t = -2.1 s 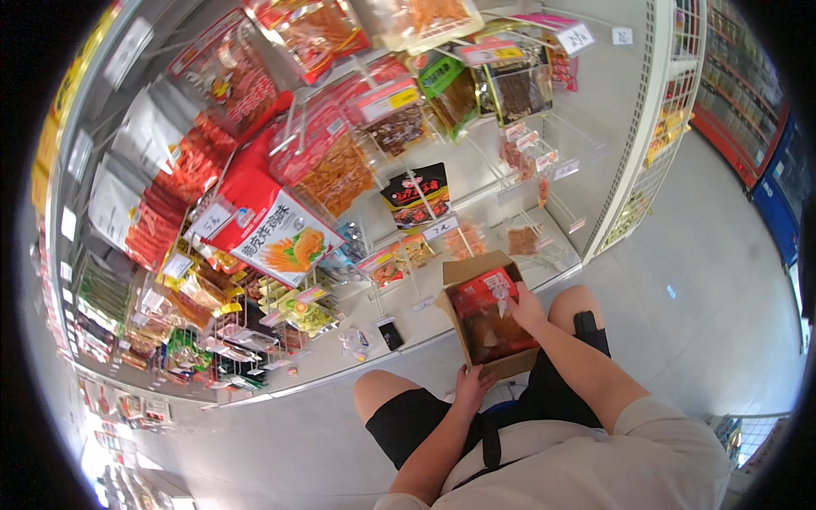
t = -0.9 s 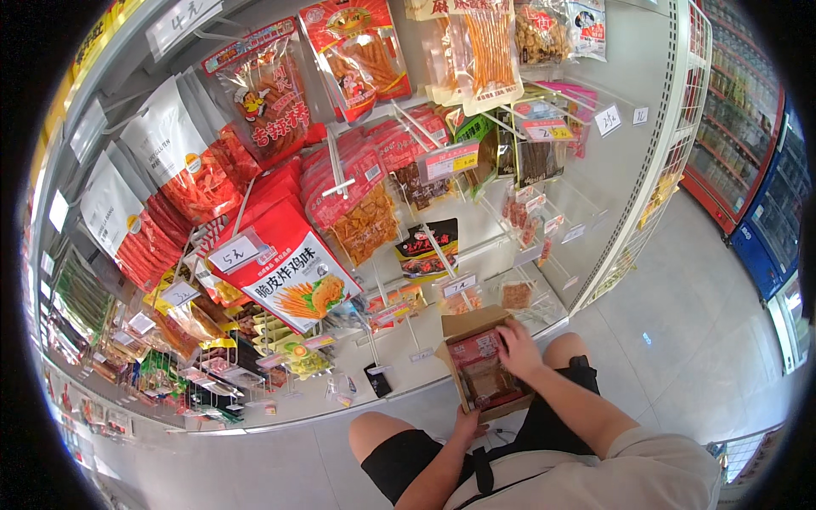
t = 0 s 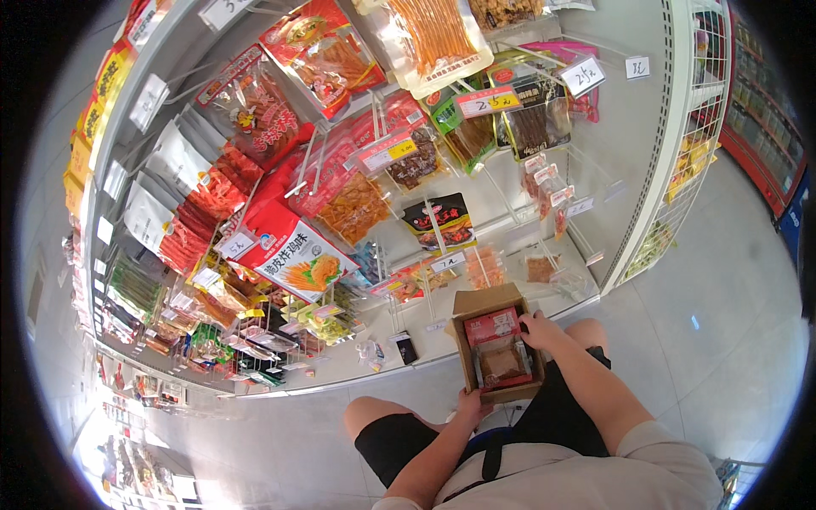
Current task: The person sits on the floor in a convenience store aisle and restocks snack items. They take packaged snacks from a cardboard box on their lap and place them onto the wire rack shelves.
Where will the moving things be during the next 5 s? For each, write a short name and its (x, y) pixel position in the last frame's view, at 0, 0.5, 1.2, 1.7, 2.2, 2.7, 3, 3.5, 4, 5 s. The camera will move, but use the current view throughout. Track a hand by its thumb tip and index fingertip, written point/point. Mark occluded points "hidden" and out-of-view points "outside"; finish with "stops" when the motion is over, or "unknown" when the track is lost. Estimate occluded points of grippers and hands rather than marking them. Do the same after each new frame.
red snack packet with clear window: (497, 348) (496, 353) (497, 349) (491, 351) (483, 353) (466, 347) (433, 354) stops
red-topped packets of orange tofu snack: (344, 198) (344, 198) (344, 198) (344, 198) (344, 198) (344, 198) (344, 198) (351, 199) (350, 202) (357, 235)
right hand: (522, 334)/(524, 319) (529, 337)/(529, 321) (529, 355)/(530, 345) (527, 350)/(524, 344) (527, 346)/(520, 345) (505, 333)/(496, 331) (427, 251)/(422, 238) (362, 195)/(389, 165) (367, 199)/(385, 184) (382, 218)/(385, 190)

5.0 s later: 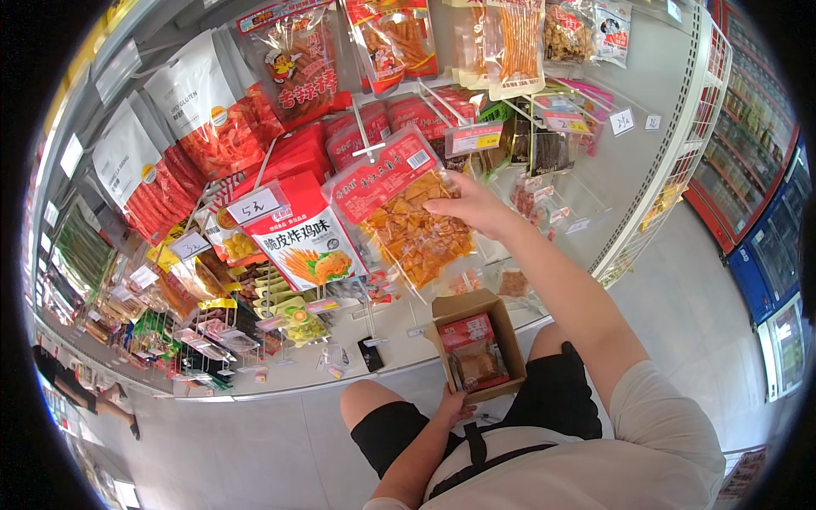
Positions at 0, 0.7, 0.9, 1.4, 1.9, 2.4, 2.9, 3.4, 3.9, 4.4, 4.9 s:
red-topped packets of orange tofu snack: (405, 219) (402, 226) (404, 232) (428, 284) (507, 345) (472, 355) (471, 357) (471, 357) (469, 361) (476, 351) (477, 352)
right hand: (427, 207)/(422, 180) (423, 209)/(419, 187) (425, 208)/(419, 192) (454, 275)/(446, 240) (515, 334)/(516, 325) (478, 347)/(482, 340) (474, 363)/(487, 345) (490, 368)/(489, 341) (484, 373)/(474, 369) (463, 365)/(455, 361) (374, 188)/(398, 152)

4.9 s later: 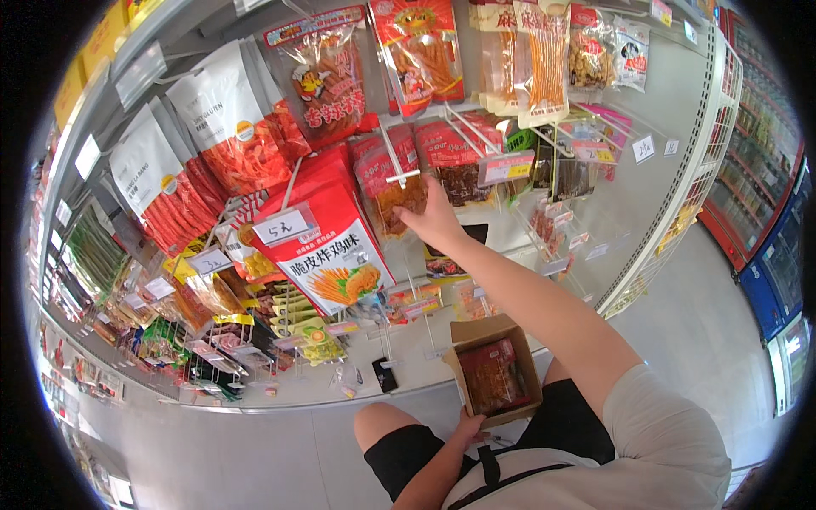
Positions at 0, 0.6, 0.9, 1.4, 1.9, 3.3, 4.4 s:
red-topped packets of orange tofu snack: (393, 185) (388, 184) (394, 196) (403, 211) (422, 225) (502, 381) (486, 379)
right hand: (396, 213)/(421, 177) (386, 203)/(419, 173) (404, 205)/(422, 192) (418, 217)/(424, 206) (441, 243)/(453, 226) (508, 371)/(513, 371) (495, 400)/(485, 389)

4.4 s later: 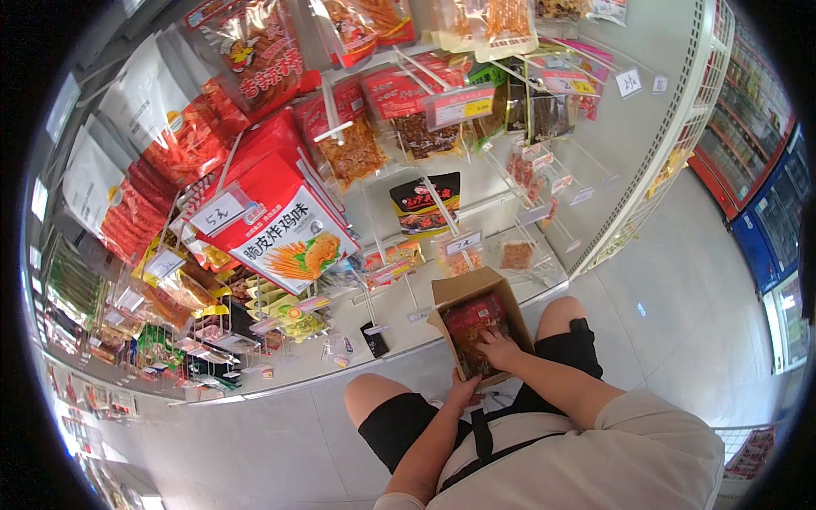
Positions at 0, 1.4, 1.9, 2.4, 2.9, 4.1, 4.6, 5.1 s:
open cardboard box: (479, 329) (484, 327) (484, 327) (486, 328) (485, 328) (483, 329) (485, 330) (492, 353)
red-topped packets of orange tofu snack: (344, 138) (344, 134) (351, 137) (354, 140) (352, 153) (383, 211) (391, 218) (477, 291)
right hand: (488, 357)/(477, 346) (336, 157)/(373, 110) (344, 134)/(364, 121) (364, 135)/(375, 131) (350, 153)/(360, 137) (391, 169)/(389, 167) (397, 178)/(392, 173) (502, 250)/(494, 245)

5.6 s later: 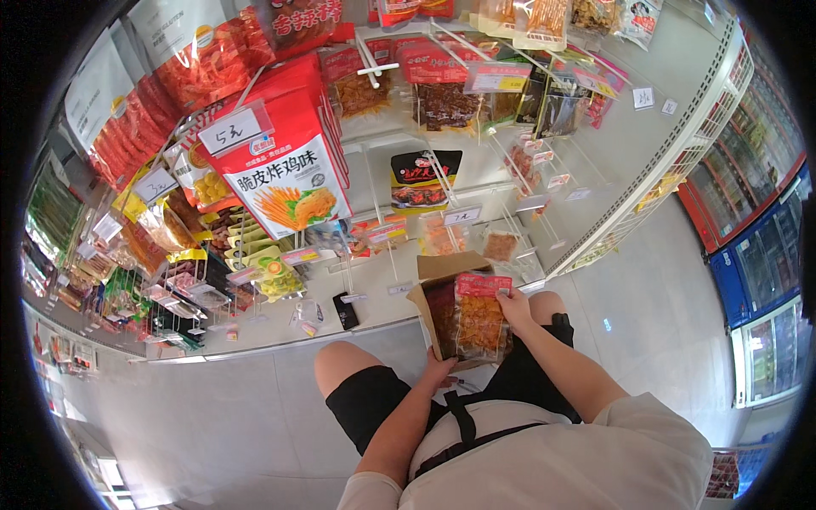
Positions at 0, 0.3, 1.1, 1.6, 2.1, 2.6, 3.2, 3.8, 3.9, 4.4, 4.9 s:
red-topped packets of orange tofu snack: (482, 317) (463, 320) (456, 318) (453, 317) (457, 314) (457, 314) (457, 314) (457, 314) (457, 314) (457, 314) hidden
red-topped packet of orange tofu snack: (360, 85) (360, 85) (360, 85) (360, 85) (360, 85) (360, 85) (353, 82) (373, 109) (382, 117) (409, 171) (452, 310)
left hand: (458, 358)/(433, 345) (456, 358)/(433, 347) (458, 357)/(432, 345) (450, 355)/(429, 346) (444, 348)/(434, 345) (413, 285)/(410, 281) (348, 90)/(315, 80) (355, 91)/(351, 99) (358, 100)/(357, 110) (336, 176)/(343, 179) (423, 299)/(424, 301)
right hand: (497, 290)/(495, 291) (473, 295)/(475, 295) (461, 342)/(452, 326) (464, 338)/(458, 319) (467, 351)/(458, 367) (467, 354)/(458, 359) stops

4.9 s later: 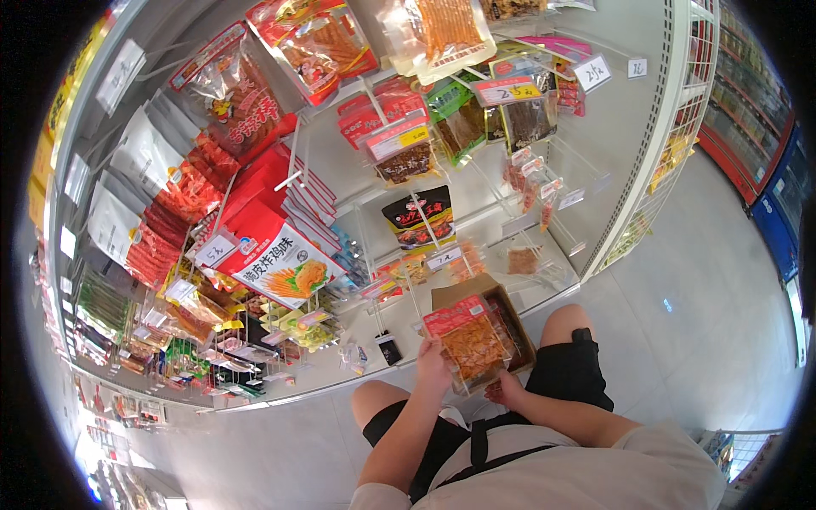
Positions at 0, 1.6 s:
red-topped packet of orange tofu snack: (468, 340) (490, 341)
left hand: (437, 335)/(438, 336) (477, 371)/(465, 371)
right hand: (497, 371)/(488, 380) (583, 323)/(588, 310)

